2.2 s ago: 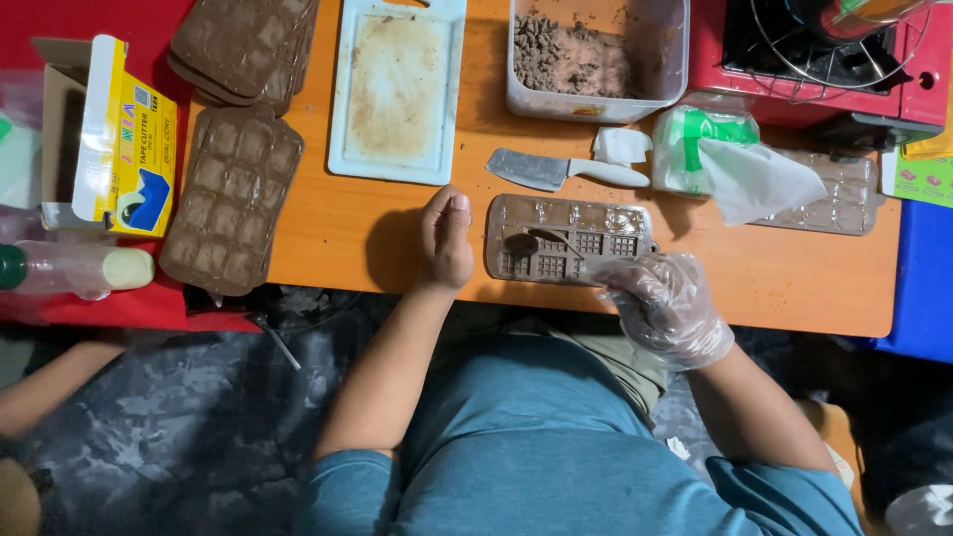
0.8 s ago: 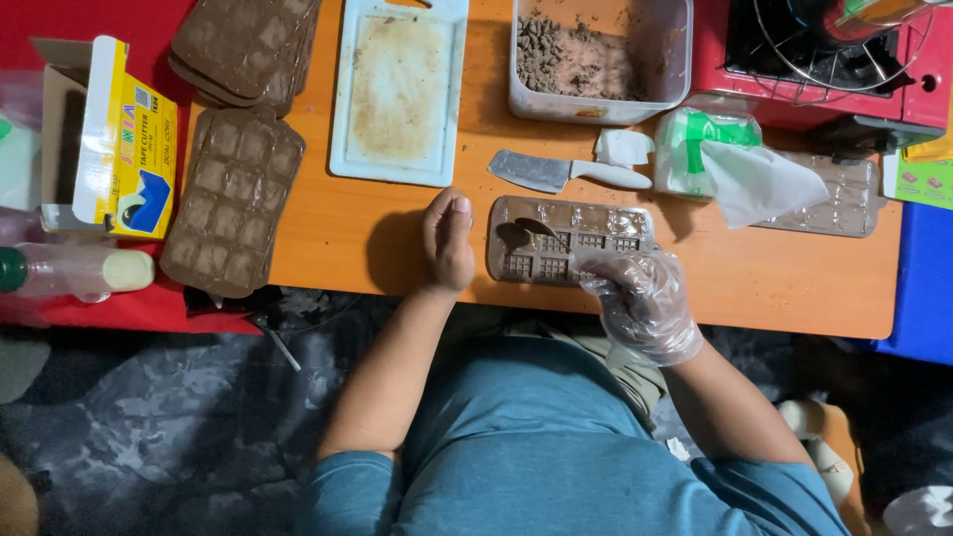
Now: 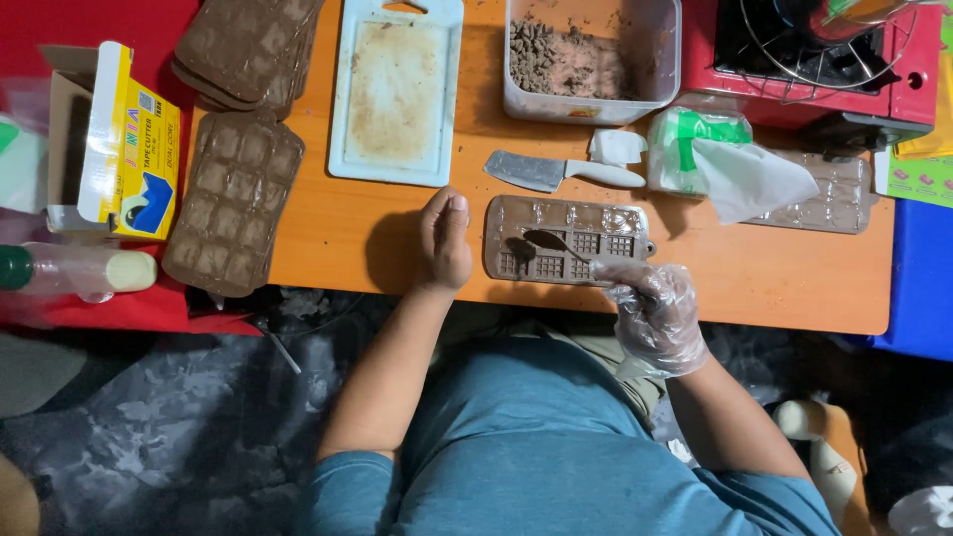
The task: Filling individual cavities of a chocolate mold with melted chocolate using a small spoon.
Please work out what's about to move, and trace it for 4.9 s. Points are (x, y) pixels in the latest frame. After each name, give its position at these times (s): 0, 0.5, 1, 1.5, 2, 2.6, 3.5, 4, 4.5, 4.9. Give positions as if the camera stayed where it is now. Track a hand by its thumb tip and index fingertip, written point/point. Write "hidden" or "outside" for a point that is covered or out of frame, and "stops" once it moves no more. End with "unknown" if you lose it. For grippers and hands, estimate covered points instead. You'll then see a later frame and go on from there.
small metal spoon: (567, 249) (562, 243) (564, 241) (586, 242) (586, 245) (572, 247) (560, 262) (510, 261) (537, 254) (569, 259)
left hand: (458, 200)/(460, 224) (457, 201)/(461, 225) (458, 200)/(460, 224) (457, 201)/(459, 225) (458, 201)/(460, 225) (458, 201)/(462, 224) (460, 200)/(461, 224) (434, 195)/(444, 222) stops
right hand: (620, 276)/(613, 273) (602, 270)/(595, 265) (609, 271)/(601, 268) (632, 273)/(621, 269) (642, 284)/(629, 277) (625, 280)/(609, 278) (596, 306)/(599, 301) (550, 314)/(536, 309) (570, 310)/(561, 300) (597, 308)/(592, 298)

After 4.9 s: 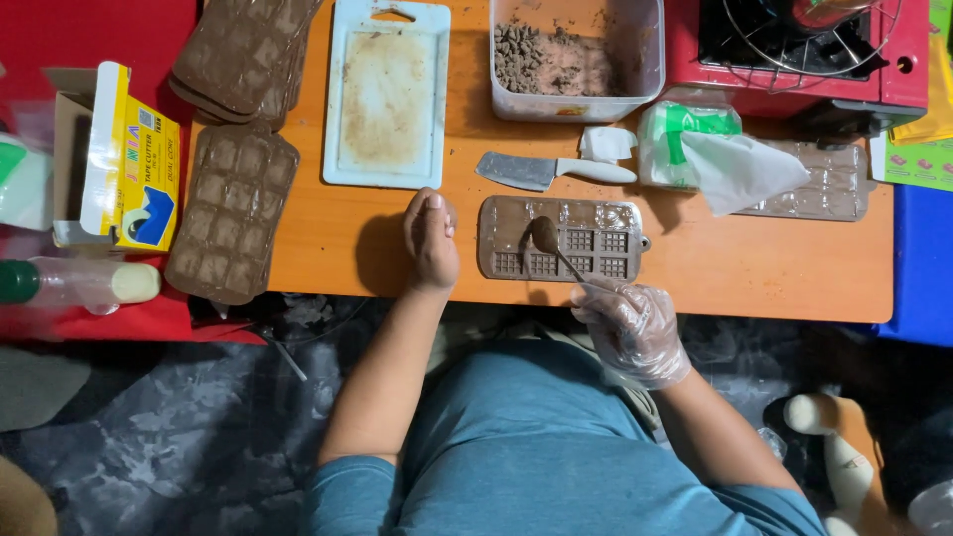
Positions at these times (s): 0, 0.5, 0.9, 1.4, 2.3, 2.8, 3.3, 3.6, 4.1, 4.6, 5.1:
small metal spoon: (558, 255) (584, 267) (586, 260) (586, 252) (594, 246) (590, 248) (591, 243) (585, 248) (610, 255) (597, 247) (598, 249)
left hand: (432, 196)/(441, 223) (439, 199)/(445, 225) (447, 201)/(449, 226) (456, 200)/(458, 223) (463, 196)/(462, 220) (459, 199)/(460, 222) (459, 200)/(460, 222) (458, 200)/(461, 223) (462, 200)/(462, 223) stops
right hand: (588, 303)/(581, 292) (607, 314)/(614, 307) (624, 300)/(627, 296) (634, 282)/(630, 281) (645, 270)/(642, 275) (648, 266)/(645, 270) (645, 269)/(640, 269) (643, 271)/(641, 272) (661, 271)/(661, 277) (653, 263)/(650, 270) (658, 259)/(659, 267)

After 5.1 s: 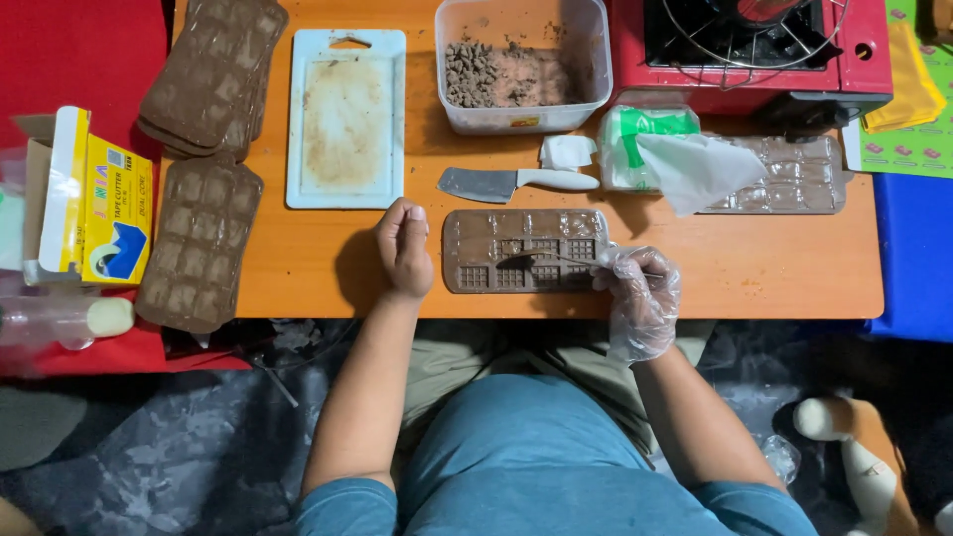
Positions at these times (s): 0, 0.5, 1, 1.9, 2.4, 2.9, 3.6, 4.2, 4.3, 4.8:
left hand: (416, 211)/(418, 233) (415, 212)/(418, 233) (416, 215)/(420, 237) (417, 211)/(419, 232) (416, 213)/(419, 233) (416, 197)/(419, 218) (425, 66)/(428, 96) (423, 64)/(429, 98) (425, 64)/(429, 98) (420, 74)/(425, 108)
right hand: (618, 263)/(620, 272) (617, 260)/(617, 271) (618, 255)/(618, 266) (634, 251)/(632, 259) (622, 252)/(621, 260) (625, 249)/(621, 257) (628, 250)/(623, 250) (637, 250)/(633, 250) (632, 251)/(631, 248) (628, 248)/(627, 248)

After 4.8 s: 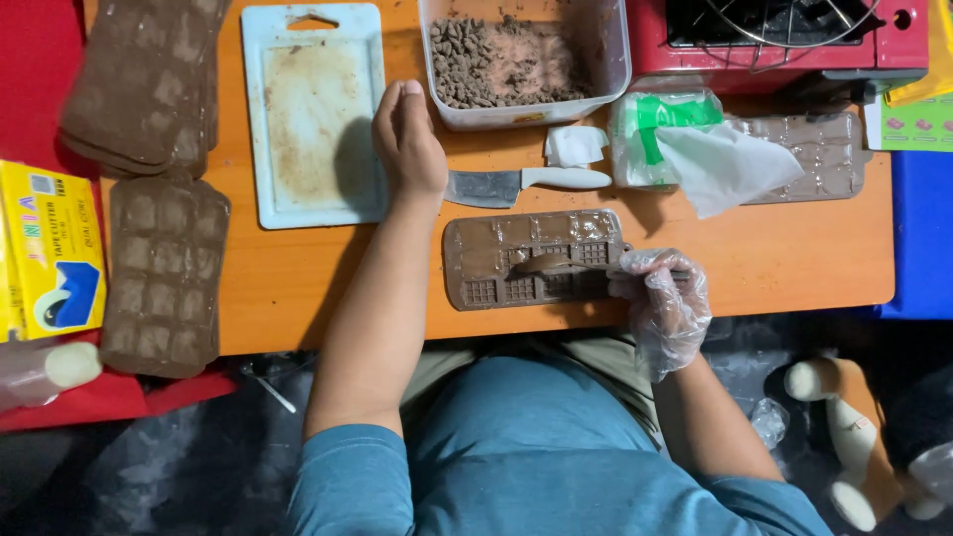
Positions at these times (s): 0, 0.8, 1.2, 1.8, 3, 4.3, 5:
small metal spoon: (572, 264) (585, 263) (697, 212) outside outside outside outside
left hand: (408, 79)/(416, 118) (435, 235)/(441, 254) (421, 235)/(428, 254) stops
right hand: (655, 268)/(653, 267) (667, 274)/(659, 274) (768, 230)/(774, 219) outside outside outside outside

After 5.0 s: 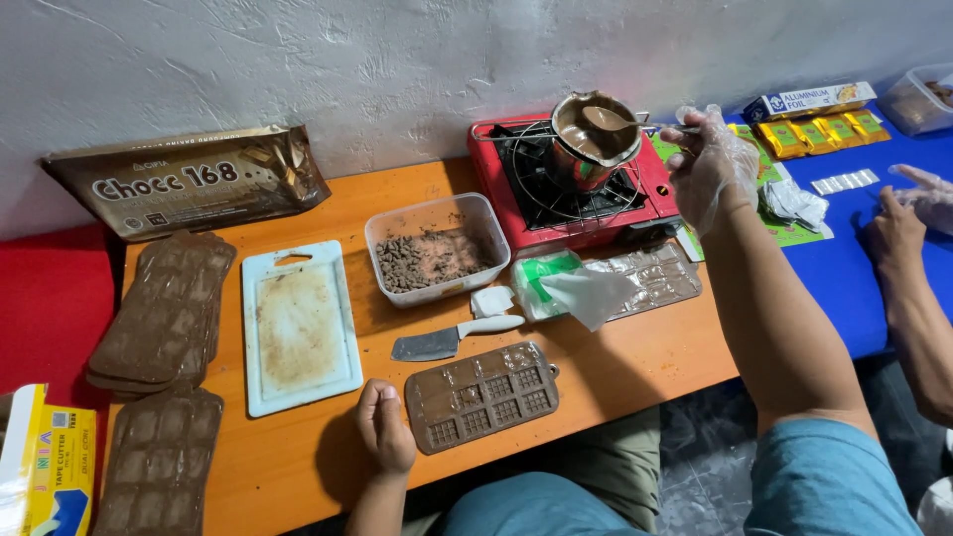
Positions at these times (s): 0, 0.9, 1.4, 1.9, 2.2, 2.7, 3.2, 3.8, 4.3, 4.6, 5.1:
small metal spoon: (633, 124) (628, 126) (641, 126) (637, 129) (645, 133) (526, 389) (495, 409) (490, 402) (483, 407) stops
left hand: (390, 391)/(395, 406) (388, 391)/(395, 406) (390, 393)/(396, 407) (388, 394)/(394, 410) (389, 393)/(396, 407) (374, 402)/(383, 416) stops
right hand: (716, 109)/(694, 118) (706, 114)/(681, 125) (722, 110)/(697, 121) (719, 114)/(694, 126) (745, 118)/(722, 131) (616, 354)/(600, 364) (548, 424)/(535, 418) (546, 435)/(533, 429) (532, 439)/(517, 432) stops

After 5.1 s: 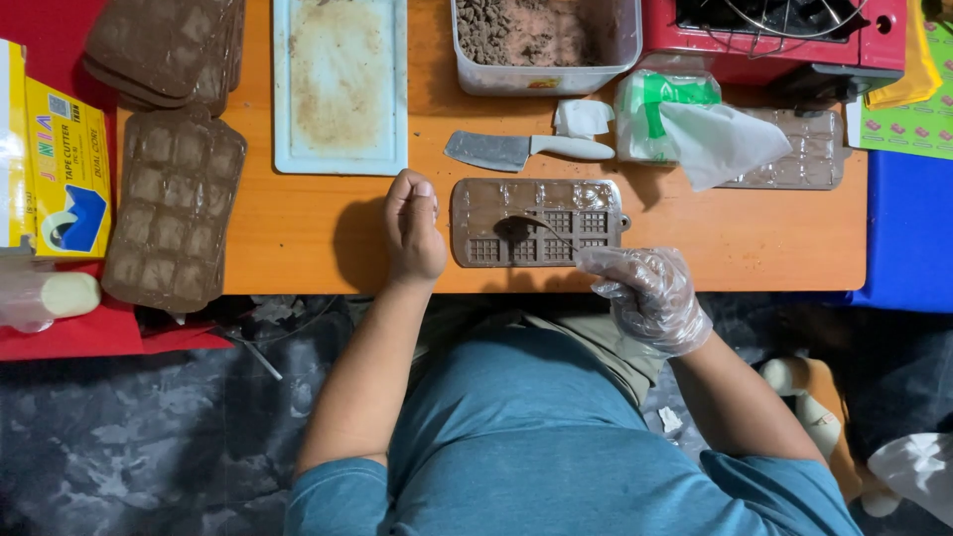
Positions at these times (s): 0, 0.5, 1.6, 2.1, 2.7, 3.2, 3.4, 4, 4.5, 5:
small metal spoon: (552, 231) (550, 238) (571, 245) (578, 240) (571, 234) (574, 232) (574, 231) (545, 238) (569, 227) (566, 227)
right hand: (603, 274)/(587, 264) (601, 283)/(595, 272) (610, 284)/(607, 276) (612, 279)/(613, 268) (612, 266)/(609, 262) (625, 264)/(615, 261) (623, 262)/(613, 259) (595, 273)/(591, 268) (618, 259)/(608, 255) (616, 262)/(608, 260)

